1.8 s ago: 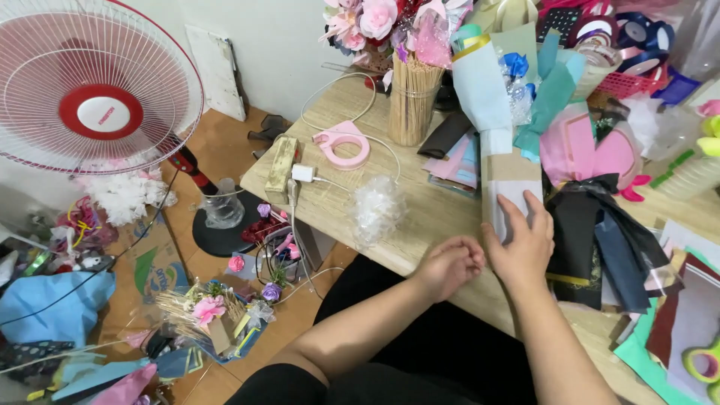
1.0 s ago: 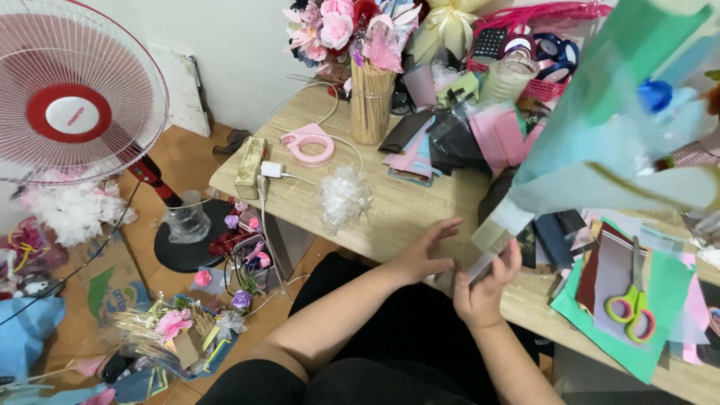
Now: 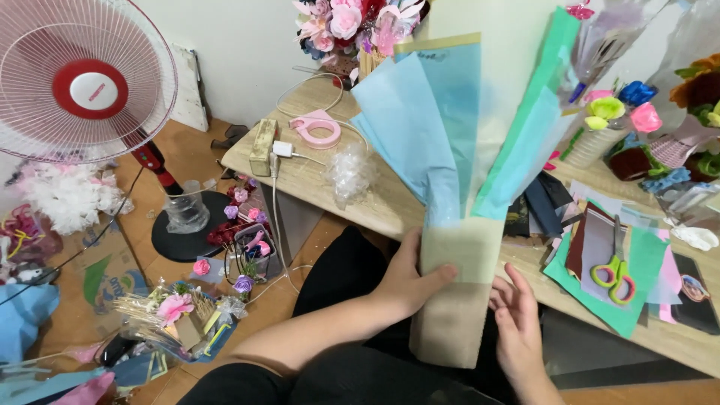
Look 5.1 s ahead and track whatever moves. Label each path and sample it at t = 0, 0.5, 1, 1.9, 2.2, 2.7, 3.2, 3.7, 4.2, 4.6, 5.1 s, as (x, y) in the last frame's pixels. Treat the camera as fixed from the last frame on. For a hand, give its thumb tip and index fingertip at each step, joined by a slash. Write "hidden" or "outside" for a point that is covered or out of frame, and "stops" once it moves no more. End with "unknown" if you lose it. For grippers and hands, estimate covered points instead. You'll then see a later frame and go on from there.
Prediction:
blue rose bouquet with cardboard base: (467, 186) (496, 200) (510, 203) (511, 204) (513, 212) (498, 215) (514, 219) (513, 211) (535, 220) (537, 223) (518, 205)
teal wrapping paper sheet with gold edge: hidden hidden hidden hidden hidden (568, 178) (602, 214) (603, 199) (630, 227) (644, 219) (603, 190)
left hand: (456, 265)/(440, 232) (462, 285)/(453, 257) (453, 281)/(457, 265) (462, 281)/(460, 261) (469, 282)/(457, 264) (485, 270)/(476, 239) (485, 287)/(474, 247) (478, 287)/(470, 244) (490, 295)/(487, 251) (498, 300)/(492, 246) (471, 285)/(477, 234)
right hand: (502, 309)/(509, 266) (476, 325)/(507, 275) (445, 351)/(484, 272) (444, 355)/(502, 273) (466, 340)/(482, 280) (493, 336)/(483, 296) (550, 295)/(556, 284) (506, 256)/(507, 238) (528, 251)/(544, 254) (550, 246)/(551, 258) (518, 227)/(528, 237)

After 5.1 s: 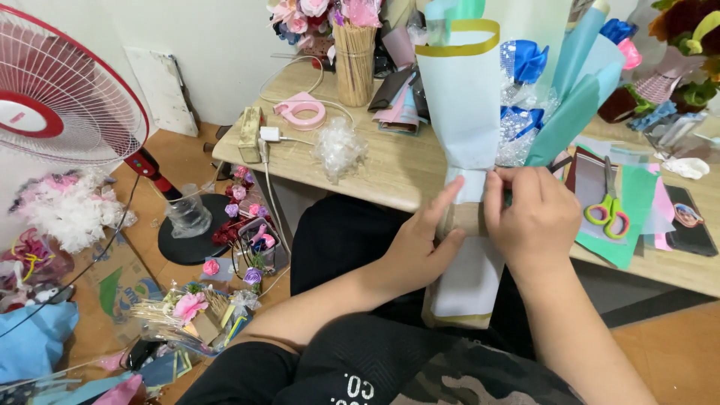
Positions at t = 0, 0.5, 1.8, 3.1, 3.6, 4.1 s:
blue rose bouquet with cardboard base: (492, 146) (476, 148) (458, 163) (447, 168) (441, 167) (435, 168)
teal wrapping paper sheet with gold edge: (571, 118) (540, 119) (528, 158) (519, 170) (508, 167) (500, 167)
left hand: (456, 232)/(455, 181) (449, 216)/(464, 174) (432, 205)/(429, 155) (418, 201)/(404, 157) (419, 196)/(401, 155) (414, 197)/(400, 161)
right hand: (495, 170)/(506, 178) (482, 179)/(487, 179) (559, 198)/(558, 186) (550, 189)/(556, 203) (537, 186)/(547, 193) (537, 186)/(534, 193)

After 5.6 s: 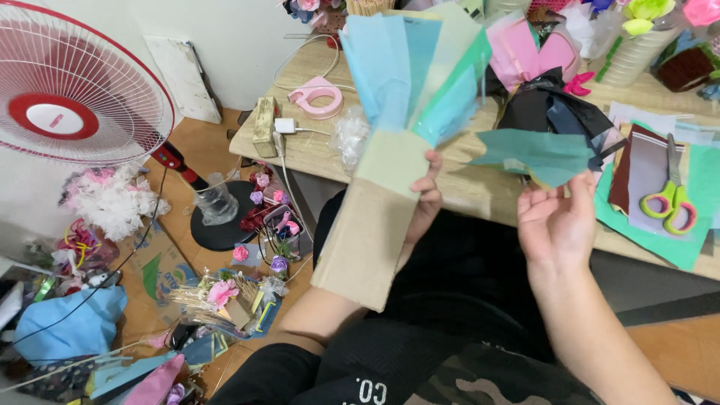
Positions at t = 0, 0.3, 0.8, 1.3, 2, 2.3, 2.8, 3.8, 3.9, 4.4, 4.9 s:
blue rose bouquet with cardboard base: (396, 146) (390, 141) (445, 152) (450, 110) (439, 110) stops
teal wrapping paper sheet with gold edge: (537, 154) (542, 158) (585, 169) (586, 175) (509, 170) (509, 181) (510, 193) (481, 169) (458, 154) (508, 177) (482, 166)
strip of clear tape: hidden hidden hidden hidden hidden hidden hidden (529, 255) (562, 261) (519, 258) (495, 283)
left hand: (389, 165)/(414, 145) (382, 159)/(409, 147) (420, 167)/(423, 135) (437, 124)/(427, 88) (472, 166)/(482, 206) (486, 205)/(481, 191) (471, 190)/(473, 199) (438, 191)/(420, 203) (425, 178)/(412, 196) (474, 207)/(467, 210) (456, 198)/(442, 204)
right hand: (577, 171)/(583, 187) (586, 174)/(595, 183) (633, 187)/(634, 199) (641, 190)/(646, 192) (521, 208)/(517, 215) (496, 238)/(499, 237) (506, 257)/(507, 254) (576, 276)/(576, 278) (631, 270)/(633, 269) (621, 247)/(577, 246) (577, 276)/(541, 284)

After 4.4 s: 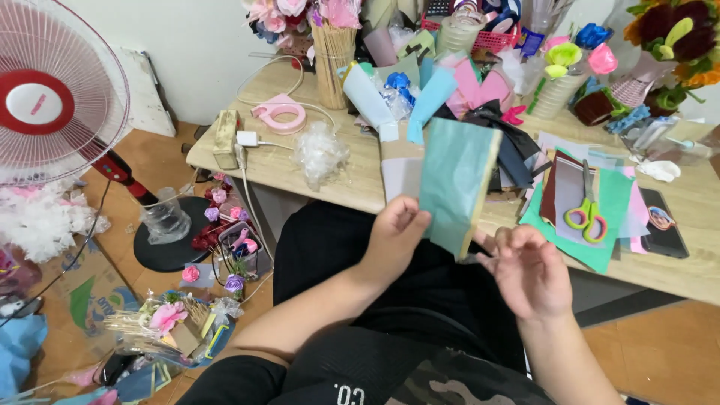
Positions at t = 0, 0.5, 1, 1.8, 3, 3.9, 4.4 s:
teal wrapping paper sheet with gold edge: (458, 186) (435, 176) (457, 207) (459, 220) (425, 166) (460, 175) (434, 173)
strip of clear tape: (470, 259) (450, 281) hidden hidden (372, 215) (341, 197) hidden
left hand: (430, 214)/(423, 216) (413, 206)/(401, 212) (432, 227)/(421, 225) (426, 245)/(427, 245) (353, 209)/(352, 212) (334, 185)/(317, 191) (328, 165)/(298, 147)
right hand: (552, 245)/(518, 246) (518, 269)/(489, 280) (480, 245)/(467, 250) (464, 248)/(460, 233) (414, 218)/(394, 212) (435, 227)/(430, 225) (416, 232)/(411, 232)

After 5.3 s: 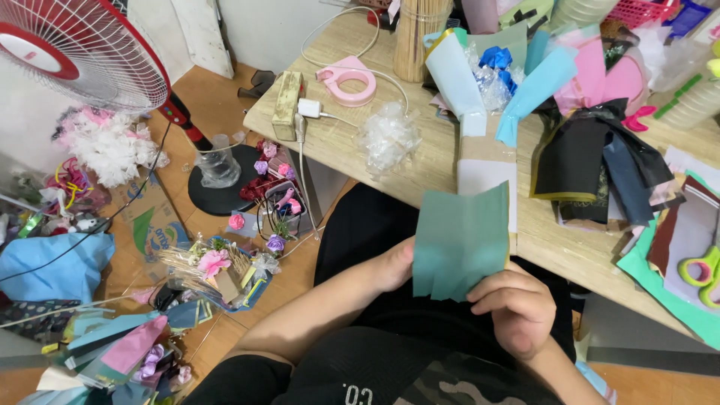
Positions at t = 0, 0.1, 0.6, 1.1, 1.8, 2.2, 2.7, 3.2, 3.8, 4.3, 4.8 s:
teal wrapping paper sheet with gold edge: (461, 242) (467, 239) (468, 246) (493, 250) (495, 245) (495, 239) (499, 243) (489, 241) (478, 255) (474, 234) (466, 240)
left hand: (418, 248)/(461, 225) (395, 243)/(471, 247) (439, 241)/(457, 235) (444, 253)/(435, 192) (461, 272)/(468, 213) (461, 273)/(463, 209) (465, 274)/(471, 213) (466, 255)/(466, 234) (481, 272)/(497, 264) (481, 272)/(499, 253) (490, 276)/(495, 283)
right hand: (525, 340)/(476, 314) (507, 323)/(475, 308) (518, 269)/(541, 226) (523, 258)/(541, 238) (508, 293)/(558, 226) (543, 274)/(544, 265) (540, 283)/(539, 279) (559, 269)/(552, 276) (541, 280)/(543, 274) (517, 277)/(516, 285) (512, 282)/(506, 286)

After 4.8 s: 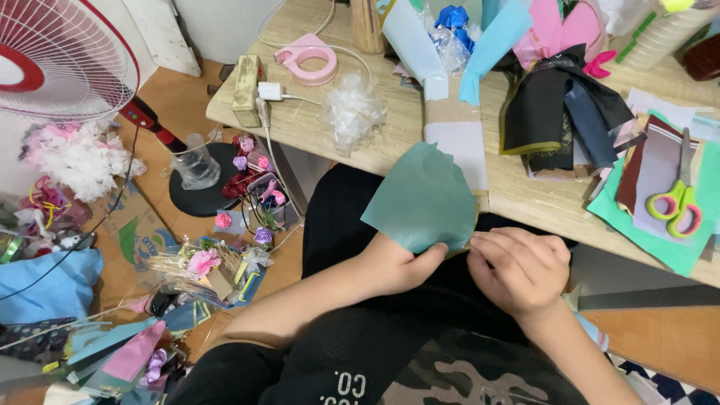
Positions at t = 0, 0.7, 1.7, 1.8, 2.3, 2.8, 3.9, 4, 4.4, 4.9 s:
teal wrapping paper sheet with gold edge: (425, 202) (436, 200) (442, 205) (445, 208) (439, 201) (432, 220) (474, 177) (473, 178) (468, 159) (467, 136)
small scrap of clear tape: hidden hidden (518, 215) (522, 215) (545, 209) (516, 224) hidden hidden hidden hidden
left hand: (449, 233)/(456, 240) (453, 234)/(442, 254) (433, 229)/(447, 227) (431, 230)/(445, 229) (411, 222)/(424, 215) (399, 224)/(419, 208) (463, 236)/(463, 225) (452, 228)/(454, 223) (369, 146)/(374, 128) (334, 96)/(334, 88)
right hand: (475, 237)/(470, 242) (495, 234)/(492, 237) (518, 225)/(520, 222) (521, 224)/(520, 218) (545, 207)/(546, 210) (527, 223)/(524, 227) (455, 239)/(474, 196) (452, 235)/(470, 192) (460, 210)/(464, 181) (458, 184)/(465, 159)

